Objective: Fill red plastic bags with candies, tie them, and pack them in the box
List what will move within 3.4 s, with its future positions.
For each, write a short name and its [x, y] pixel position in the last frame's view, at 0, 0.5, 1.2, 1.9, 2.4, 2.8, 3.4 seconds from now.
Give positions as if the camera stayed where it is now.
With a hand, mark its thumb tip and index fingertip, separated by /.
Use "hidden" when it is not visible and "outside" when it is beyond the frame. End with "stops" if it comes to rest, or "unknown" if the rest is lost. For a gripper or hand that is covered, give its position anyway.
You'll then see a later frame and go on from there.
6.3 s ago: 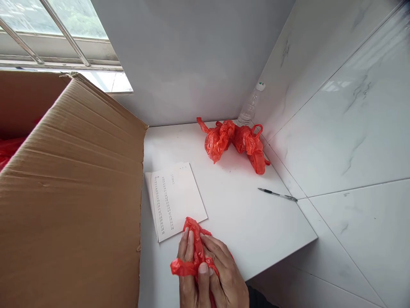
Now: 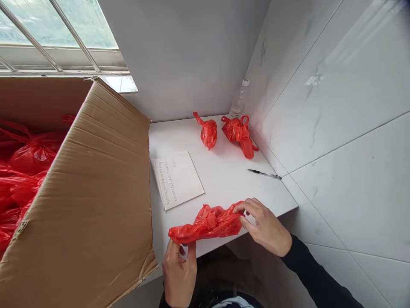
red plastic bag of candies: [209, 223] [215, 236] [221, 223] [218, 217] [202, 224] stops
left hand: [192, 236]/[192, 234] [205, 243]/[210, 235] [190, 229]/[190, 221] [202, 231]/[190, 209] [172, 231]/[170, 219] [187, 230]/[181, 240] [198, 239]/[182, 242]
right hand: [241, 218]/[233, 216] [231, 233]/[222, 225] [247, 200]/[246, 199] [276, 215]/[285, 205] [230, 213]/[228, 211] [228, 228]/[220, 234] [221, 230]/[210, 236]

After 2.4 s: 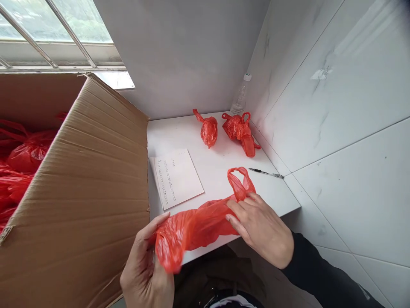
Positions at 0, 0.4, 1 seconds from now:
left hand: [168, 236]/[166, 223] [184, 234]/[178, 244] [194, 245]/[178, 246]
right hand: [230, 214]/[228, 213] [227, 230]/[219, 236] [220, 233]/[208, 239]

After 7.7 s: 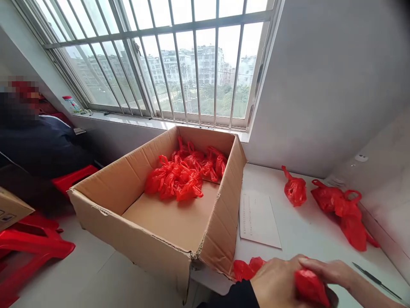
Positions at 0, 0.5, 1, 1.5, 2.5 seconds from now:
red plastic bag of candies: [301, 284] [283, 268] [286, 276] [286, 270] [286, 252]
left hand: outside/[333, 299] [294, 253]/[302, 274] [297, 286]/[302, 279] [292, 258]/[302, 250] [259, 257]/[268, 242]

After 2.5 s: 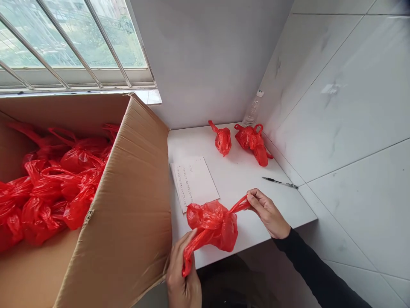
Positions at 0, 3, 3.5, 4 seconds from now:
red plastic bag of candies: [223, 140] [223, 140] [219, 138] [229, 179]

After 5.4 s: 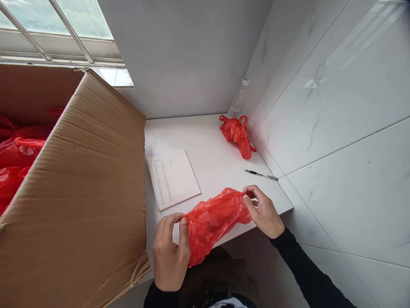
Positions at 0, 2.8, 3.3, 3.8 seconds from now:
red plastic bag of candies: [213, 221] [202, 235] [202, 232] [201, 230]
left hand: [191, 221]/[190, 215] [181, 242]/[181, 259] unknown
right hand: [240, 197]/[239, 196] [213, 230]/[202, 222] unknown

